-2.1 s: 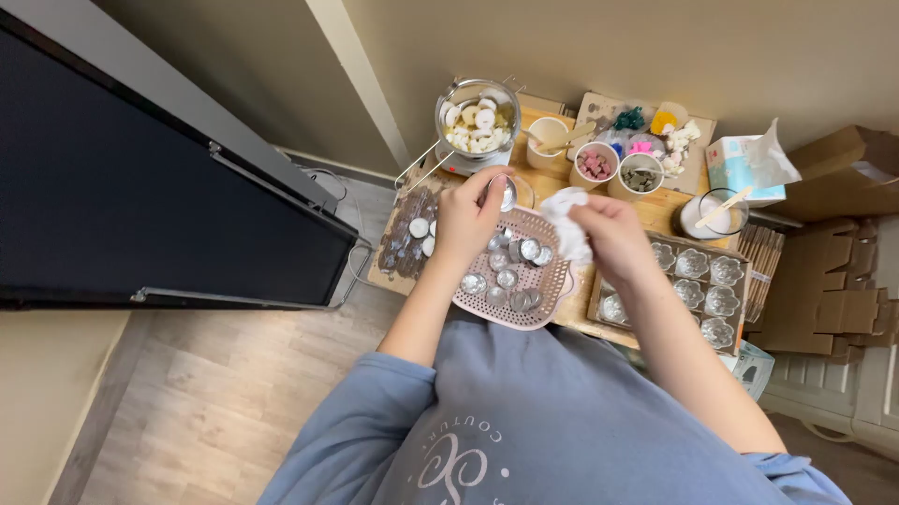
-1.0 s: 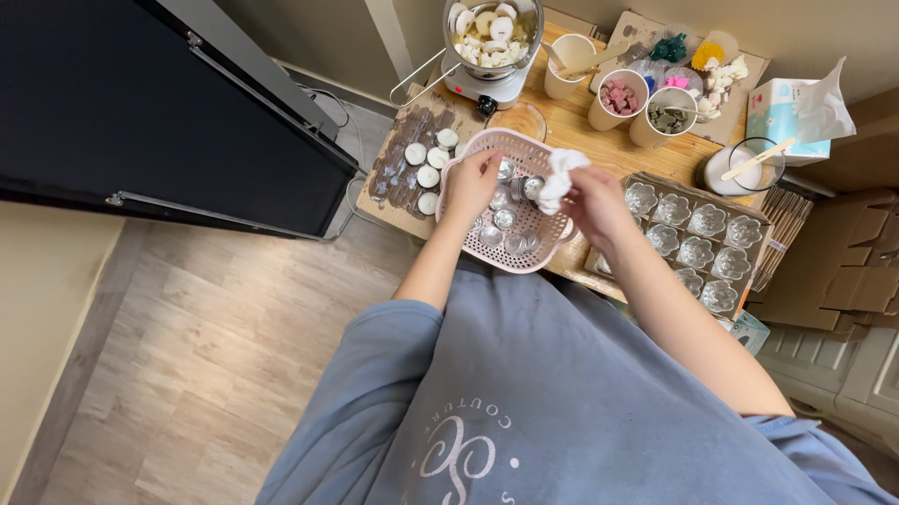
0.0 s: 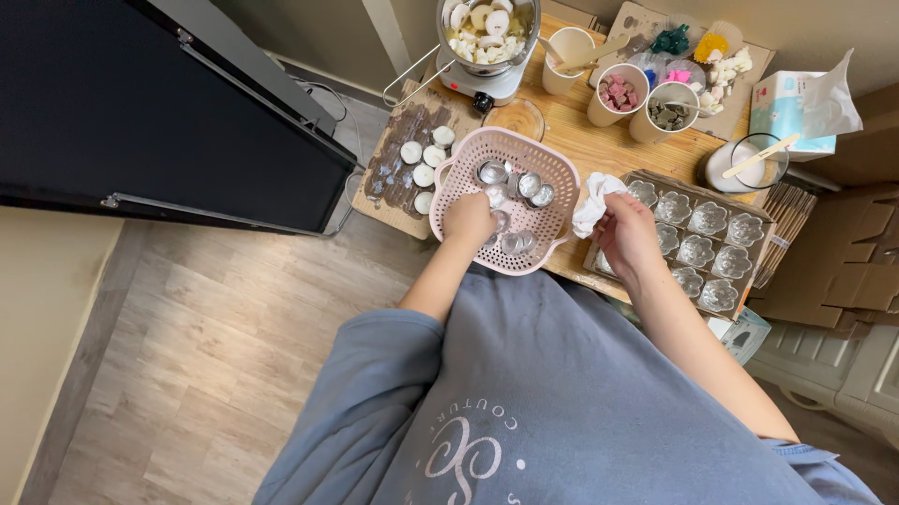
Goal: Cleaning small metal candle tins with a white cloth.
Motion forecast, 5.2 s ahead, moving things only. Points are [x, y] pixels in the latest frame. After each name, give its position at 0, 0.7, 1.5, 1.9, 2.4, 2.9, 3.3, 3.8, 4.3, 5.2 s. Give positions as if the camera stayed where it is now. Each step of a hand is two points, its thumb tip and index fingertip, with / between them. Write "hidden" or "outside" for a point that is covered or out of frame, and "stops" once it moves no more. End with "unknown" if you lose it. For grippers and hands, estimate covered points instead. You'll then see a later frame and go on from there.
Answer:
white cloth: [594, 202] [567, 202] [543, 216] [574, 198] [507, 213] [513, 236] [530, 203] [573, 186] [602, 179] [561, 176]
small metal candle tin: [499, 220] [490, 188] [517, 213] [502, 196] [507, 206] [506, 198] [514, 206] [516, 206] [519, 216] [542, 219]
left hand: [496, 218]/[483, 212] [497, 177]/[495, 172] [530, 229]/[525, 188] [481, 179]/[513, 180] [483, 176]/[523, 201] [488, 175]/[516, 192] [496, 175]/[523, 183] [501, 168]/[528, 192] [515, 177]/[540, 193] [541, 189]/[548, 165]
right hand: [606, 194]/[600, 198] [575, 194]/[563, 190] [553, 209]/[541, 205] [583, 199]/[585, 178] [514, 248]/[510, 222] [518, 273]/[500, 212] [530, 270]/[510, 193] [562, 229]/[553, 207] [590, 208]/[604, 235] [563, 215]/[570, 206]

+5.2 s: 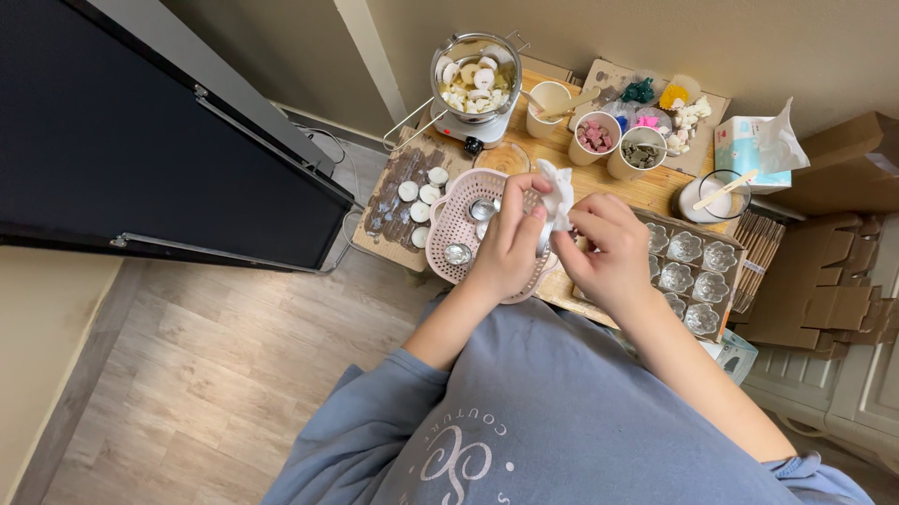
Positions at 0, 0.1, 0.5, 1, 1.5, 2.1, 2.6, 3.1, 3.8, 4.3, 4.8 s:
white cloth: [555, 196] [557, 195] [568, 185] [551, 193] [545, 192] [541, 193] [547, 197] [539, 197] [542, 206] [545, 201] [580, 190]
small metal candle tin: [541, 231] [543, 233] hidden hidden hidden hidden hidden hidden hidden hidden [512, 194]
left hand: [537, 207]/[543, 187] [539, 201]/[543, 185] [548, 230]/[550, 208] [542, 202]/[541, 183] [536, 199]/[540, 175] [534, 189]/[536, 165] [531, 187]/[537, 165] [525, 184]/[528, 160] [536, 206]/[535, 191] [535, 190]/[533, 179] [504, 190]/[503, 184]
right hand: [557, 231]/[563, 223] [560, 228]/[566, 219] [567, 221]/[568, 206] [550, 209]/[537, 221] [545, 204]/[532, 221] [544, 198]/[529, 219] [547, 194]/[536, 214] [540, 196]/[530, 211] [544, 213]/[543, 236] [545, 205]/[540, 228] [584, 196]/[575, 212]

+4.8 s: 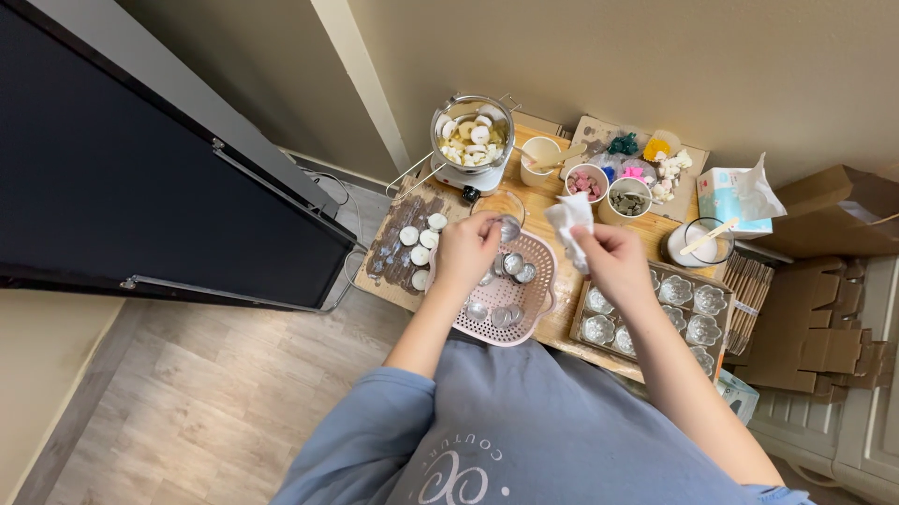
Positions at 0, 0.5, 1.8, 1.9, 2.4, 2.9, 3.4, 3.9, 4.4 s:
white cloth: [572, 226] [590, 250] [598, 275] [593, 278] [576, 262] [570, 246] [570, 238] [570, 238] [577, 236]
small metal candle tin: [507, 229] [495, 237] [484, 245] [484, 245] hidden hidden hidden hidden hidden
small metal candle tin: hidden [486, 267] [484, 264] [497, 268] [542, 249] [545, 230] [548, 246] [547, 230] [556, 235]
left hand: [499, 225]/[499, 219] [489, 234]/[484, 230] [477, 270]/[470, 267] [493, 261]/[483, 259] [536, 236]/[546, 221] [538, 210]/[549, 208] [541, 232]/[553, 220] [538, 210]/[544, 211] [548, 214]/[552, 215]
right hand: [576, 231]/[568, 247] [594, 252]/[587, 273] [609, 261]/[599, 264] [605, 263]/[591, 266] [571, 253]/[570, 256] [563, 245]/[570, 234] [572, 234]/[566, 221] [577, 239]/[574, 223] [582, 234]/[583, 215]

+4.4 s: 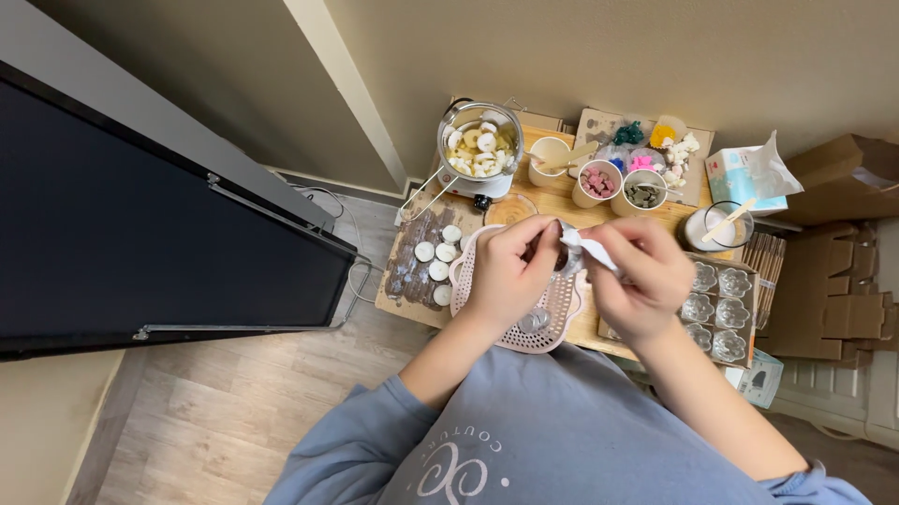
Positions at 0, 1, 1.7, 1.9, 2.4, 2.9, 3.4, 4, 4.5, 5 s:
white cloth: [587, 250] [612, 232] [583, 261] [596, 253] [593, 255] [624, 233] [612, 222] [552, 232] [550, 228] [560, 243]
small metal candle tin: [565, 245] [558, 240] [561, 222] [569, 226] [561, 246] [536, 234] [534, 232] hidden hidden hidden
left hand: [555, 229]/[559, 229] [547, 231]/[544, 222] [554, 217]/[547, 244] [556, 223]/[542, 246] [578, 271]/[585, 218] [553, 214]/[564, 229] [572, 258]/[560, 224] [541, 246]/[545, 210] [539, 241]/[538, 217] [545, 260]/[542, 232]
right hand: [592, 246]/[592, 229] [631, 217]/[606, 222] [567, 257]/[584, 248] [572, 246]/[588, 243] [576, 248]/[582, 256] [620, 236]/[644, 200] [602, 233]/[607, 222] [557, 289]/[536, 232] [577, 289]/[537, 232] [591, 295]/[535, 252]

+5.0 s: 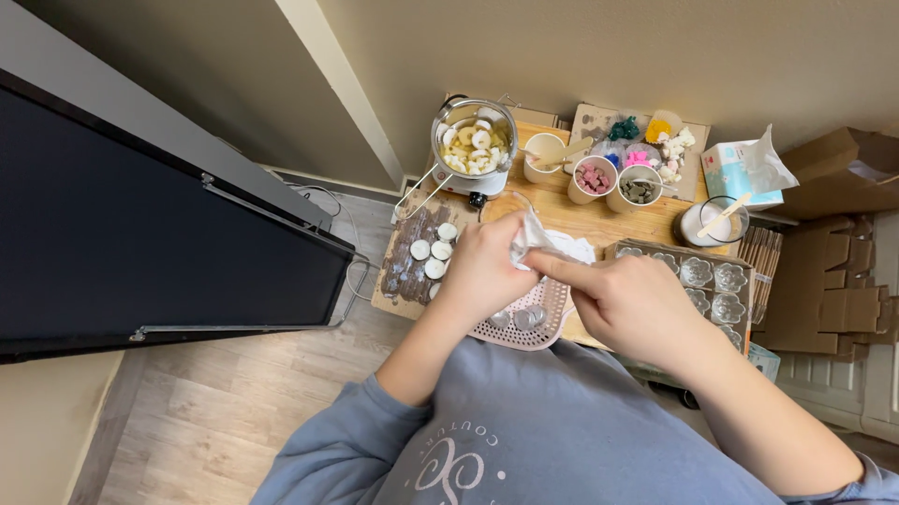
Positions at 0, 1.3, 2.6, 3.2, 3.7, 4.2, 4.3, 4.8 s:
white cloth: [551, 244] [555, 234] [621, 221] [651, 233] [606, 250] [563, 252] [566, 251] [574, 262]
small metal candle tin: hidden hidden [544, 250] [549, 235] [521, 231] [475, 235] [480, 239] [473, 244]
left hand: [537, 261]/[534, 233] [527, 261]/[521, 244] [564, 265]/[563, 237] [554, 261]/[570, 206] [543, 255]/[533, 219] [491, 240]/[470, 225] [498, 248]/[472, 226] [516, 260]/[505, 222]
right hand: [582, 295]/[526, 253] [557, 313]/[510, 253] [663, 246]/[650, 235] [700, 209]/[679, 197] [636, 222]/[630, 221] [587, 232]/[574, 231] [590, 233]/[579, 231] [597, 241]/[587, 239]

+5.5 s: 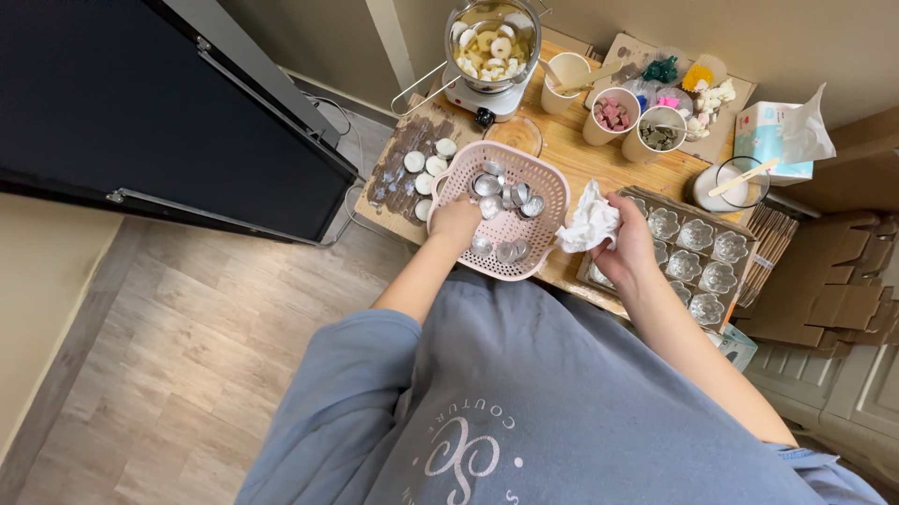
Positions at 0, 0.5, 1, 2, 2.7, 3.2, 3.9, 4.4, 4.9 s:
white cloth: [589, 222] [589, 219] [586, 219] [618, 187] [570, 169] [588, 194] [568, 176] [575, 174] [575, 168]
small metal candle tin: hidden [503, 194] [540, 183] [548, 179] hidden hidden hidden hidden hidden
left hand: [463, 223]/[468, 217] [504, 213]/[505, 178] [561, 210]/[567, 167] [572, 194]/[563, 161] [553, 188]/[546, 164] [563, 187]/[554, 169] [542, 189]/[539, 165] [536, 189]/[547, 155] [552, 173]/[549, 147]
right hand: [612, 196]/[600, 195] [607, 187]/[598, 187] [589, 199]/[591, 177] [635, 180]/[658, 171] [564, 217]/[557, 165] [568, 234]/[561, 186] [548, 237]/[527, 176] [557, 239]/[532, 186] [555, 238]/[537, 174]

